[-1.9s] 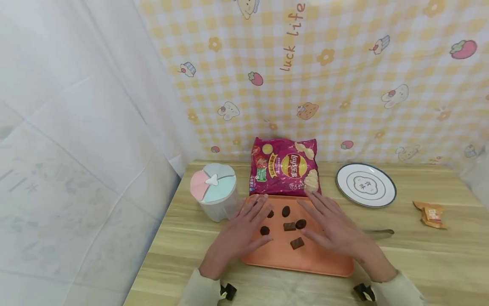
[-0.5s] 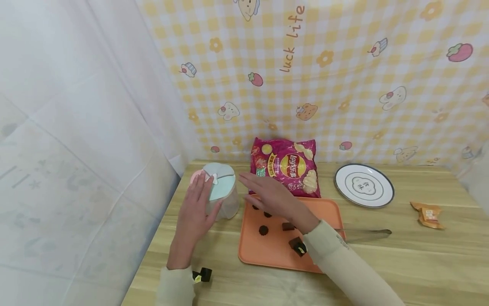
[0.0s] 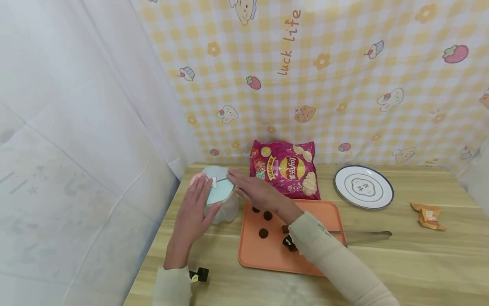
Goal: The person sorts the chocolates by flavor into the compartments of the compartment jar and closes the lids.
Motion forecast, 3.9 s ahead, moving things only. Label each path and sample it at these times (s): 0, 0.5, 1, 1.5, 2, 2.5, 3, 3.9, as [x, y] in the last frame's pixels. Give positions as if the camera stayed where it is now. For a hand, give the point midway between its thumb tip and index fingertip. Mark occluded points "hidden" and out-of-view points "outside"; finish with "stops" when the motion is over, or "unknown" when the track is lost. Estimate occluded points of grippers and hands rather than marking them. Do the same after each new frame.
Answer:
left hand: [212, 193] [213, 194] [213, 194] [214, 194] [213, 193] [211, 190] [206, 185] [201, 182]
right hand: [228, 183] [226, 183] [225, 183] [225, 183] [225, 184] [246, 192] [283, 217] [349, 228]

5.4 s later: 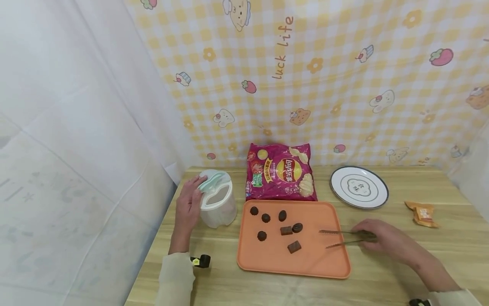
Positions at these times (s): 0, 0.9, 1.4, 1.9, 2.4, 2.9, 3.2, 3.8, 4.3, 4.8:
metal tongs: [352, 237] [338, 237] [326, 237] [325, 239] [323, 240] [322, 240] [320, 240] [300, 216] [266, 198] [246, 195]
rectangular brown chocolate: [294, 247] [294, 247] [294, 247] [294, 247] [294, 246] [293, 248] [292, 244] [274, 213] [241, 193] [221, 190]
right hand: [354, 241] [339, 242] [330, 241] [324, 242] [322, 244] [322, 245] [321, 243] [302, 220] [269, 201] [247, 196]

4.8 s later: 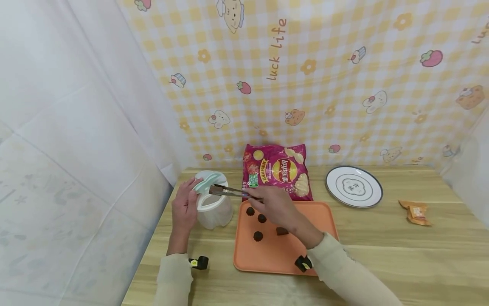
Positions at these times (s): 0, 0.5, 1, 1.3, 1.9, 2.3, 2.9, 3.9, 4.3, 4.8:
metal tongs: [238, 194] [238, 194] [239, 195] [241, 195] [256, 198] [272, 209] [296, 222] [304, 226] stops
right hand: [243, 197] [241, 196] [240, 198] [242, 199] [255, 204] [269, 212] [292, 225] [302, 230] stops

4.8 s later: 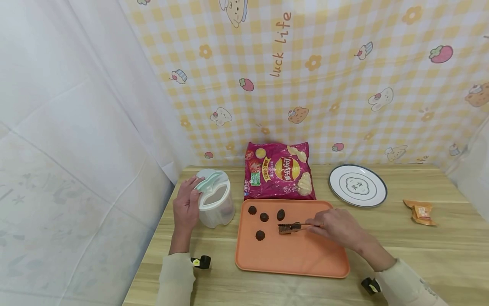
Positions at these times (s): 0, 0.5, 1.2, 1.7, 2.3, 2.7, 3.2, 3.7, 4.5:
metal tongs: [307, 226] [305, 223] [284, 204] [252, 198] [239, 196] [238, 197] [240, 196] [249, 199] [296, 226]
rectangular brown chocolate: [284, 229] [282, 223] [258, 203] [228, 194] [216, 190] [217, 192] hidden hidden hidden
right hand: [305, 230] [305, 227] [282, 210] [250, 200] [239, 196] [238, 198] [239, 199] [248, 202] [295, 229]

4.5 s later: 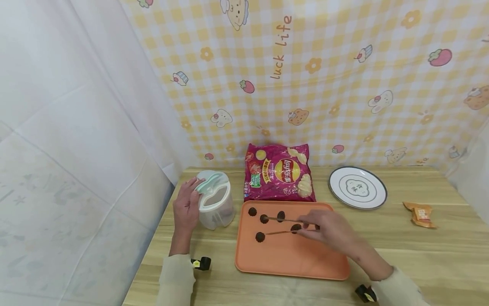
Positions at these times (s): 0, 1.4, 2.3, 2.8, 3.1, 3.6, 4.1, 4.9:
metal tongs: [296, 225] [345, 237] [360, 246] stops
right hand: [295, 230] [342, 245] [331, 226] [277, 199] [251, 191] [225, 174] [217, 178] [218, 179]

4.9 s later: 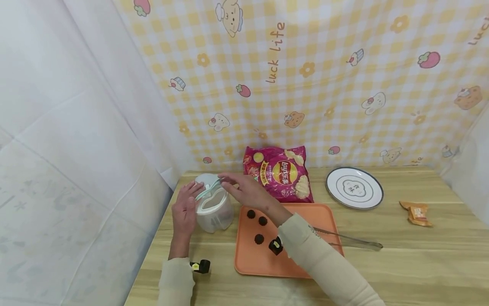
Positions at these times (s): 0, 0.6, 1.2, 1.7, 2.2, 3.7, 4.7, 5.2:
left hand: [194, 193] [197, 196] [200, 198] [200, 198] [203, 197] [200, 210] [203, 206] [204, 204]
right hand: [216, 181] [217, 185] [217, 191] [217, 192] [212, 198] [211, 203] [213, 198] [215, 197]

